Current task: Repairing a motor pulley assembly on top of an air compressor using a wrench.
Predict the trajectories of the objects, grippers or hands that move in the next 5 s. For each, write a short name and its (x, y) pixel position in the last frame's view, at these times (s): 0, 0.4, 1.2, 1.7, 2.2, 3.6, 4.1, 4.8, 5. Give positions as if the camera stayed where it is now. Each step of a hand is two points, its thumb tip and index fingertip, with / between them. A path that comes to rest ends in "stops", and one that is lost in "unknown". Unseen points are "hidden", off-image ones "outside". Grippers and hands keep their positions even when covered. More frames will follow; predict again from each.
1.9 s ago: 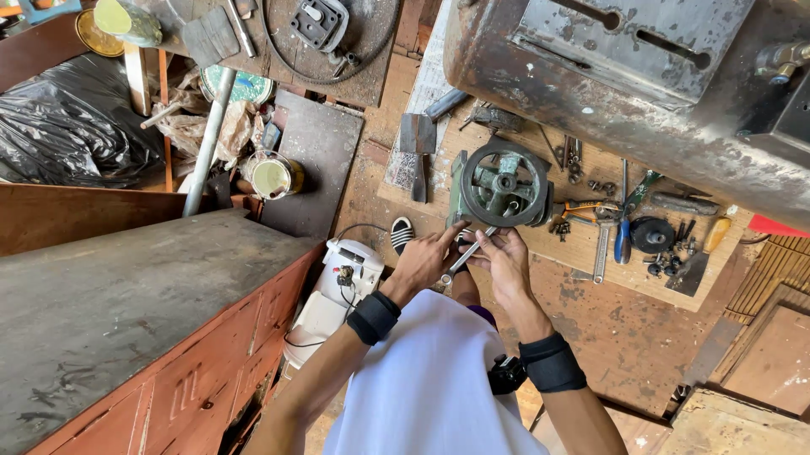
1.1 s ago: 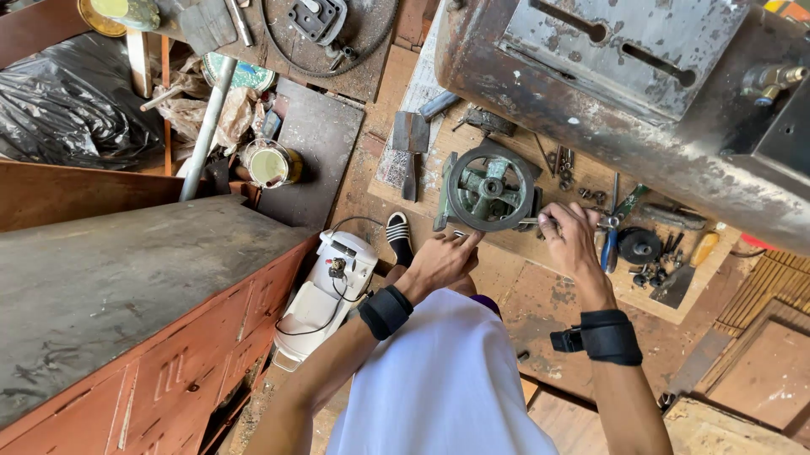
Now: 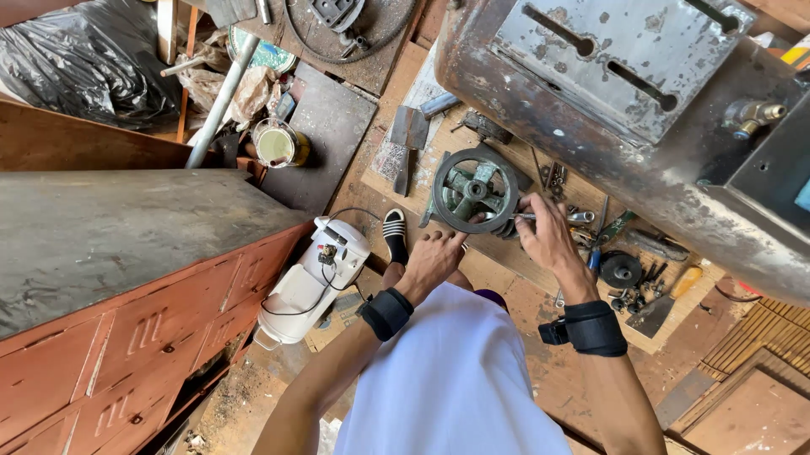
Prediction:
silver combination wrench: (549, 216) (521, 250) (470, 269) (429, 241) (426, 235) (549, 223) (545, 190) stops
left hand: (460, 252)/(466, 225) (460, 245)/(470, 222) (432, 224)/(431, 215) (429, 229)/(432, 217) (421, 233)/(436, 212) (464, 251)/(462, 234) (471, 251)/(466, 234) (475, 247)/(477, 223) (471, 247)/(480, 214)
right hand: (519, 219)/(520, 209) (508, 242)/(515, 236) (471, 245)/(480, 244) (447, 224)/(444, 222) (441, 227)/(441, 219) (538, 217)/(542, 222) (523, 192)/(525, 194) (524, 194)/(516, 191) (520, 193)/(514, 192)

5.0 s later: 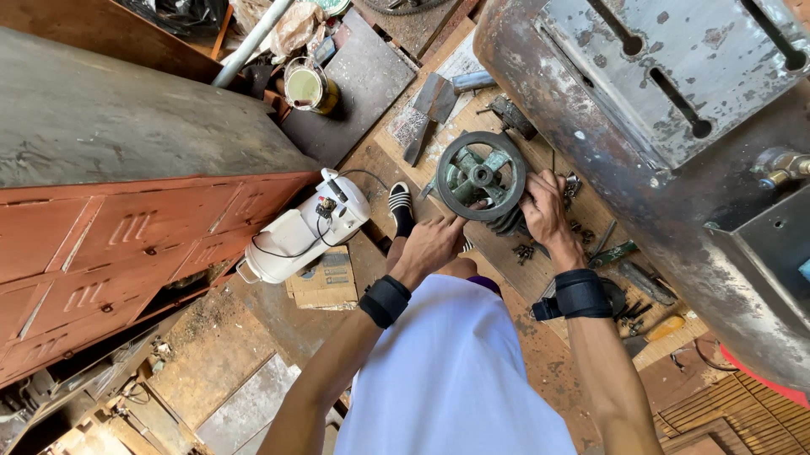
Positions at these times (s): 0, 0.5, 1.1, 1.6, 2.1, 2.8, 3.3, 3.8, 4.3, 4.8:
silver combination wrench: (540, 193) (545, 203) (530, 241) (483, 245) (443, 233) (416, 207) (465, 251) (536, 225) (546, 190) (545, 185)
left hand: (457, 235)/(473, 203) (458, 237)/(468, 205) (454, 234)/(469, 206) (453, 224)/(467, 201) (425, 197)/(433, 181) (415, 210)/(434, 182) (423, 201)/(432, 187) (436, 223)/(441, 200) (447, 232)/(454, 211) (460, 228)/(477, 195)
right hand: (519, 191)/(514, 189) (522, 208)/(526, 201) (507, 231)/(516, 225) (477, 237)/(487, 234) (445, 214)/(459, 216) (432, 193)/(431, 191) (462, 237)/(458, 243) (518, 213)/(521, 218) (517, 189)/(521, 191) (528, 191)/(527, 190)

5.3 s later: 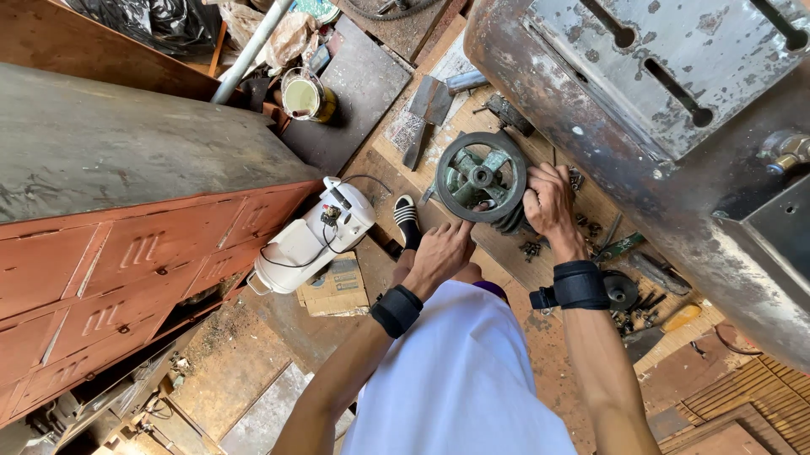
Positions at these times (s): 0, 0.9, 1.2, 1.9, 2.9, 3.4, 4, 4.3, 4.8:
silver combination wrench: (544, 191) (550, 231) (521, 246) (482, 252) (480, 258) (541, 220) (548, 190) (545, 184) (554, 187)
left hand: (470, 242)/(473, 205) (464, 235)/(477, 206) (463, 233)/(477, 204) (444, 225)/(459, 206) (442, 231)/(464, 206) (446, 234)/(460, 206) (463, 244)/(466, 211) (470, 240)/(476, 203) (467, 236)/(477, 200)
right hand: (526, 189)/(526, 192) (529, 225)/(529, 216) (512, 235)/(513, 231) (473, 235)/(480, 238) (480, 237)/(477, 240) (517, 212)/(520, 217) (523, 195)/(522, 194) (529, 186)/(522, 190) (530, 192)/(528, 189)

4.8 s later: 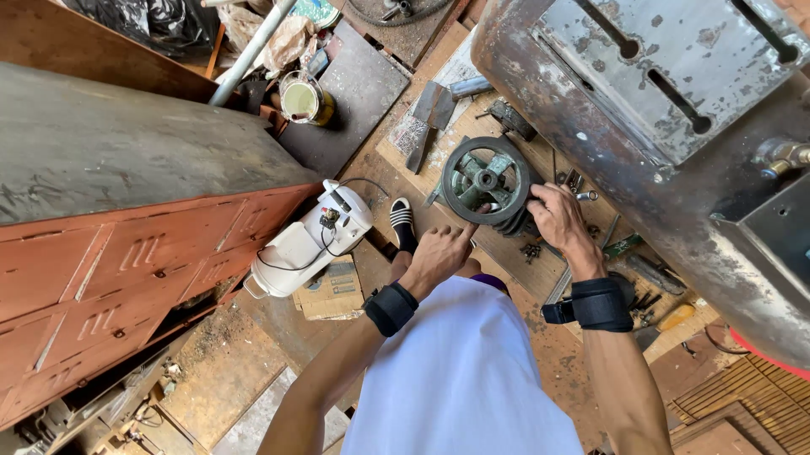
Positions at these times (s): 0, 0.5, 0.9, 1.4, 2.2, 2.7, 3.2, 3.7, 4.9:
silver combination wrench: (554, 198) (530, 240) (503, 249) (472, 255) (446, 245) (534, 263) (554, 231) (557, 206) (548, 232)
left hand: (469, 245)/(479, 210) (458, 239)/(476, 205) (452, 231)/(476, 202) (426, 226)/(447, 192) (431, 220)/(441, 195) (447, 235)/(474, 206) (461, 248)/(472, 213) (468, 241)/(478, 205) (468, 242)/(481, 206)
right hand: (531, 203)/(528, 199) (515, 230)/(516, 228) (499, 241)/(502, 236) (455, 234)/(481, 237) (467, 226)/(460, 224) (528, 244)/(521, 247) (527, 218)/(531, 221) (528, 205)/(531, 201) (528, 224)/(527, 215)

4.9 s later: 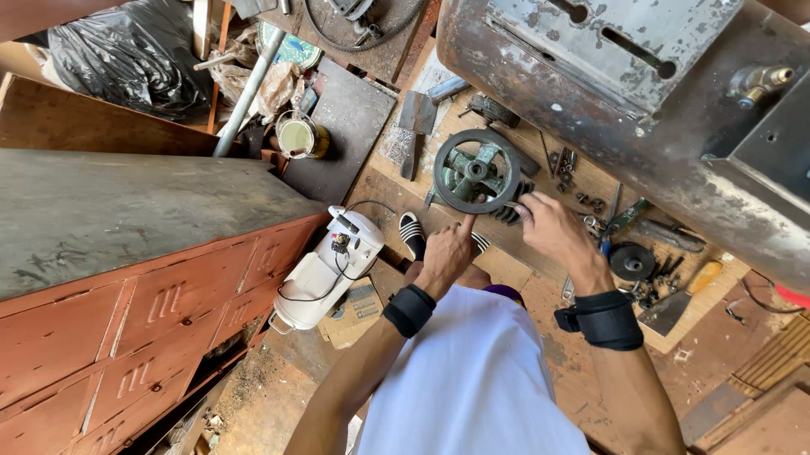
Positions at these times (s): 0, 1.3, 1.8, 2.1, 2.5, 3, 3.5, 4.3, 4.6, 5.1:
silver combination wrench: (544, 215) (459, 243) (436, 239) (435, 241) (499, 249) (545, 195) (538, 164) (545, 175) (549, 186) (514, 225)
left hand: (469, 239)/(474, 201) (432, 210)/(428, 201) (434, 210)/(432, 201) (435, 212)/(437, 201) (434, 215)/(438, 202) (453, 234)/(459, 206) (459, 227)/(466, 192) (459, 228)/(474, 193) (458, 227)/(463, 206) (456, 223)/(463, 205)
right hand: (522, 210)/(520, 202) (454, 237)/(458, 240) (434, 222)/(443, 225) (438, 223)/(441, 221) (499, 234)/(494, 239) (513, 194)/(514, 191) (517, 174)/(518, 174) (525, 180)/(523, 178) (525, 187)/(525, 183) (502, 217)/(509, 217)

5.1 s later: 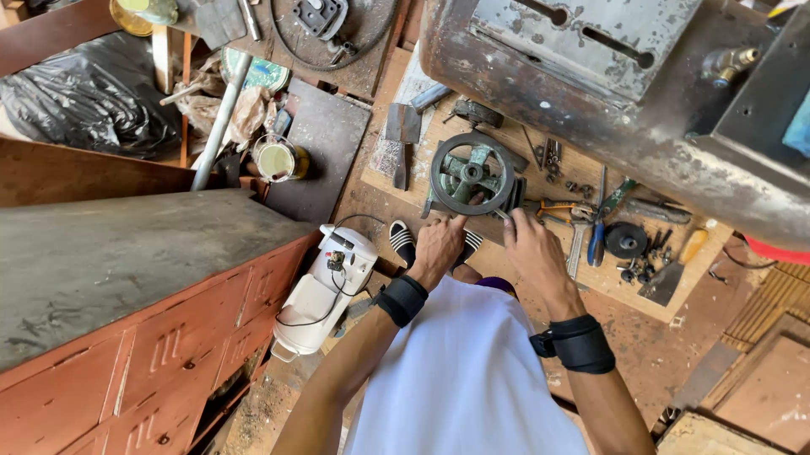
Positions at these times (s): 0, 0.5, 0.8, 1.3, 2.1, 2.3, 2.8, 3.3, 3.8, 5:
silver combination wrench: (520, 227) (481, 242) (460, 255) (441, 251) (533, 211) (539, 188) (534, 173) (540, 183) (512, 225) (428, 243)
left hand: (459, 230)/(464, 212) (447, 230)/(456, 208) (425, 215)/(423, 201) (429, 218)/(425, 202) (446, 234)/(445, 210) (447, 233)/(451, 210) (461, 234)/(456, 210) (456, 230)/(459, 208) (456, 228)/(465, 195) (431, 223)/(433, 199)
right hand: (507, 221)/(514, 221) (478, 226)/(477, 232) (466, 224)/(457, 232) (460, 222)/(449, 226) (510, 204)/(509, 208) (506, 190)/(505, 190) (511, 181)/(510, 173) (514, 189)/(514, 182) (504, 216)/(508, 217) (442, 226)/(439, 219)

